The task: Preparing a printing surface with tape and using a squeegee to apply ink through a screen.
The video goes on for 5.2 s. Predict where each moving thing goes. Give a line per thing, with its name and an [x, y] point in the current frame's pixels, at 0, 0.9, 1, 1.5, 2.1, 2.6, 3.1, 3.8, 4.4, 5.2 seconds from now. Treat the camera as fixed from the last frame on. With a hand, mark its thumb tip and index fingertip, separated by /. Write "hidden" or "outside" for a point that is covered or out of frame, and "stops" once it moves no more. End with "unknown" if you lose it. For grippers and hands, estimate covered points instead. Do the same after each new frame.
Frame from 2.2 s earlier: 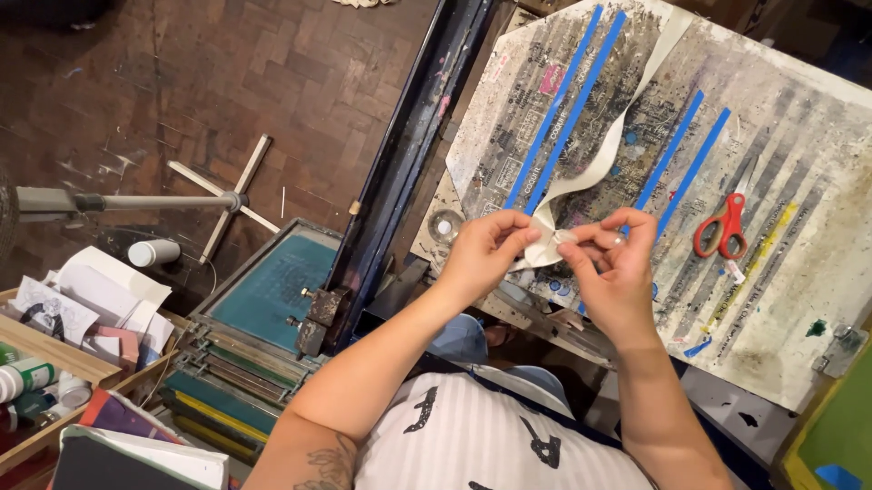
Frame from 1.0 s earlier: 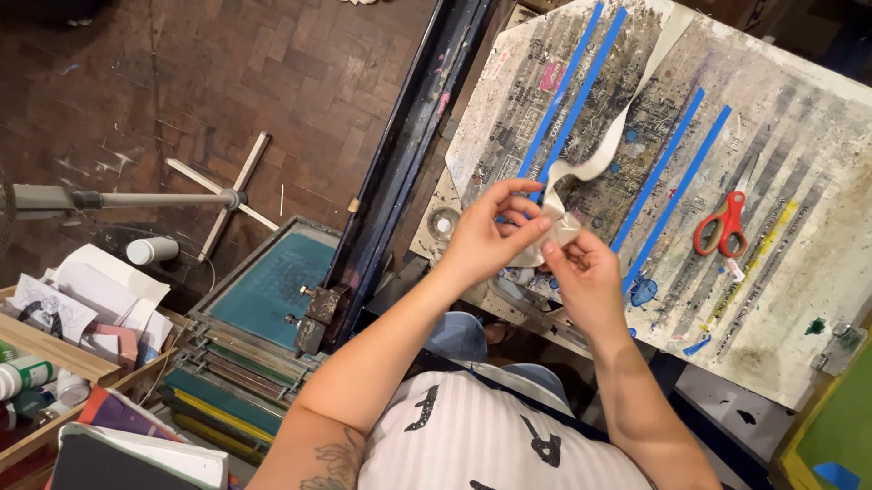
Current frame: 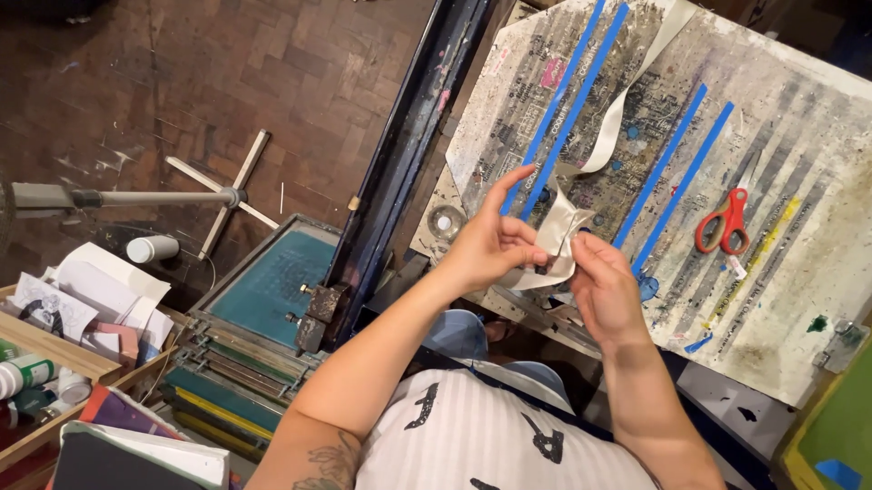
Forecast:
white fabric ribbon: [559, 231] [564, 221] [563, 226] [568, 243] [568, 258] [501, 282] [644, 311] [607, 305] [584, 263] [578, 274]
left hand: [546, 260]/[526, 168] [572, 248]/[566, 177] [570, 260]/[568, 186] [572, 287]/[584, 202] [563, 310]/[591, 227] [469, 353]/[479, 336] [448, 280]/[454, 266] [598, 305]/[595, 301] [573, 257]/[574, 253] [538, 179]/[525, 180]
right hand: [573, 237]/[556, 247] [582, 243]/[575, 249] [580, 242]/[575, 251] [585, 245]/[583, 256] [634, 232]/[629, 240] [726, 235]/[716, 243] [741, 257]/[729, 261] [629, 262]/[618, 262] [577, 276]/[564, 285] [585, 302]/[576, 318]

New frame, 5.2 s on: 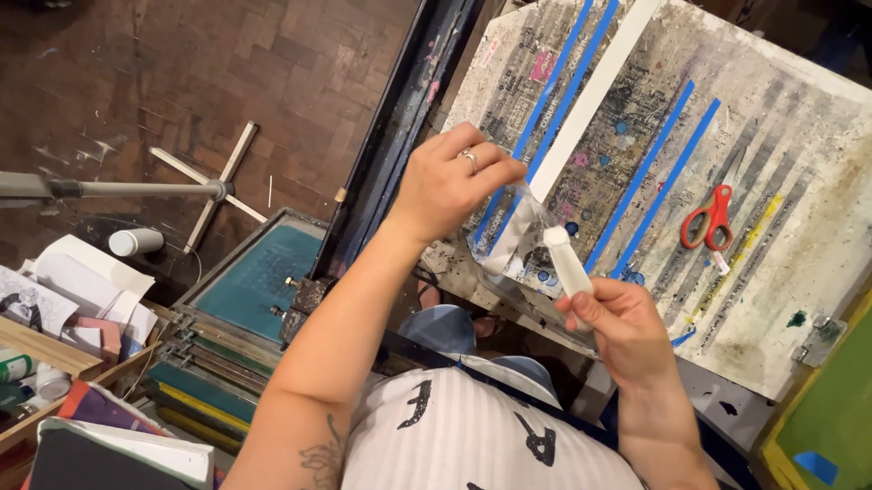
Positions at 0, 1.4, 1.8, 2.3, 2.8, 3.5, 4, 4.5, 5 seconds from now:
white fabric ribbon: [567, 265] [622, 268] [671, 264] [639, 240] [644, 256] [592, 284] stops
left hand: [529, 169]/[514, 170] [408, 158]/[405, 121] [626, 299]/[629, 235] [633, 284]/[614, 298] [609, 303]/[627, 314] [543, 328]/[579, 318] [548, 333]/[584, 322] [550, 332]/[584, 321] [539, 345]/[530, 341]
right hand: [574, 294]/[565, 310] [645, 243]/[657, 224] [676, 241]/[694, 226] [623, 273]/[659, 208] [619, 292]/[619, 275] [602, 258]/[627, 266] [604, 260]/[628, 264] [604, 260]/[625, 262] [599, 268]/[625, 262]

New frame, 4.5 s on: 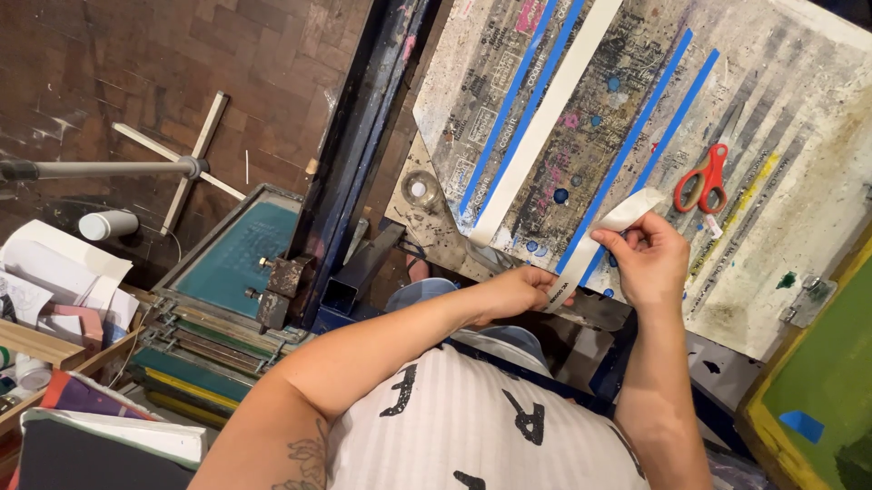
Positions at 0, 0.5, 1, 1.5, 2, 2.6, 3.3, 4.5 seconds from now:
white fabric ribbon: [582, 256] [584, 254] [599, 234] [601, 231] [600, 230] [600, 229] [596, 233] [604, 225]
left hand: [540, 305]/[574, 293] [530, 319]/[520, 315] [634, 201]/[649, 167] [646, 187]/[668, 153] [638, 176]/[666, 132] [639, 177]/[661, 134] [639, 174]/[661, 133] [661, 23]/outside
right hand: [595, 229]/[617, 230] [590, 238]/[617, 230] [573, 260]/[632, 214] [575, 261]/[601, 233] [575, 260]/[605, 223] [577, 259]/[631, 211] [575, 261]/[603, 218] [583, 263]/[597, 222]

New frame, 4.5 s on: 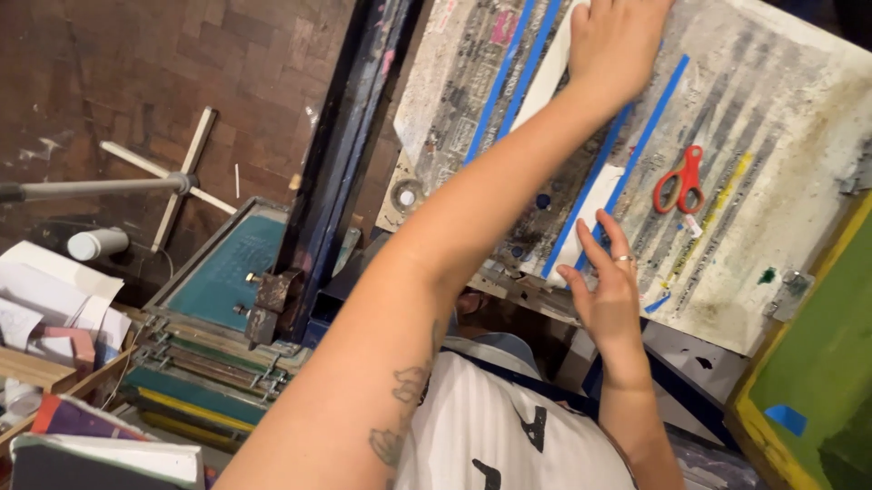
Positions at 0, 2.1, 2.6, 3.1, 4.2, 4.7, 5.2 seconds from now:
green screen printing frame: [815, 370] [815, 370] [731, 250] [656, 143] [595, 187] stops
left hand: [629, 29]/outside outside [284, 233]/[254, 211] [148, 407]/[112, 382] [503, 140]/[502, 187] outside/[583, 5] outside

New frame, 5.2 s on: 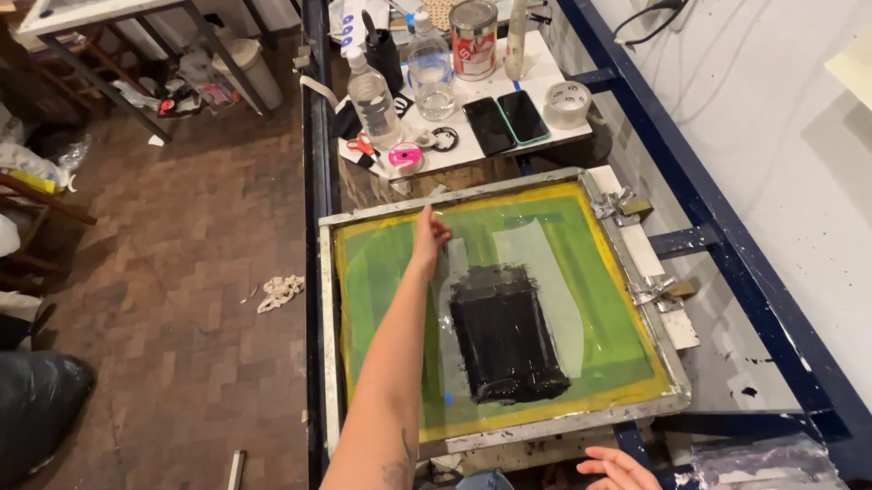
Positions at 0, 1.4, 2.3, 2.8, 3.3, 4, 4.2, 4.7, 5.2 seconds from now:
green screen printing frame: [496, 308] [496, 308] [496, 308] [496, 308] [496, 308] [496, 308] [496, 308] [496, 308] [476, 306]
metal-handled squeegee: [763, 467] hidden outside [590, 343] [491, 283] [506, 340] [515, 373] [501, 359] [509, 408]
left hand: [428, 208]/[436, 222] [444, 366]/[477, 387] [418, 459]/[390, 466] [438, 382]/[419, 364] [482, 294]/[476, 284] [498, 353]/[491, 338] [500, 386]/[499, 373] [469, 462]/[476, 466] outside
right hand: [608, 461]/[587, 452] [507, 407]/[511, 335] outside/[771, 488] [583, 360]/[622, 290] [486, 305]/[492, 273] [504, 358]/[517, 329] [515, 393]/[528, 364] [499, 372]/[511, 336] [489, 395]/[508, 377]

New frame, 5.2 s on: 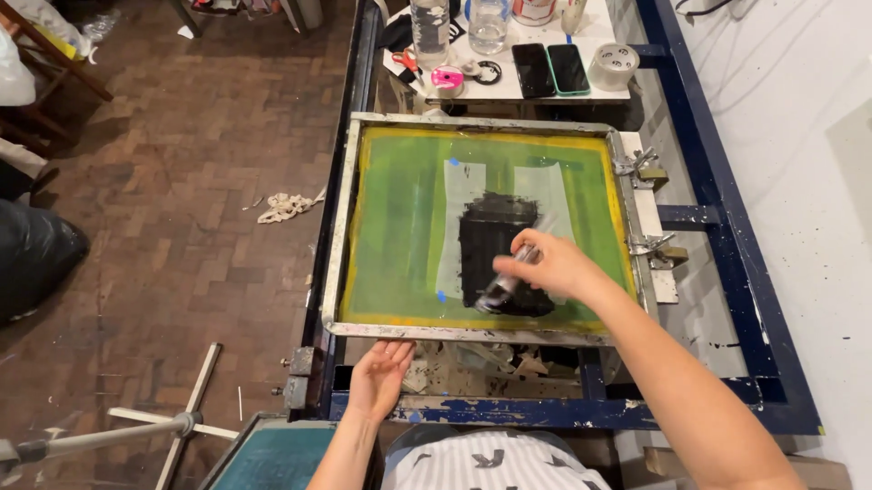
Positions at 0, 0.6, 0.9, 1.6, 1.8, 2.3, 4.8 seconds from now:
metal-handled squeegee: [510, 278] [538, 294] [524, 275] [500, 201] [532, 195] [507, 191] hidden
left hand: [390, 358]/[377, 359] [391, 363]/[383, 355] [392, 363]/[383, 354] stops
right hand: [495, 263]/[512, 260] [529, 302]/[543, 287] [521, 284]/[523, 272] [490, 198]/[511, 194] [513, 206]/[530, 203] [532, 193]/[508, 176] unknown

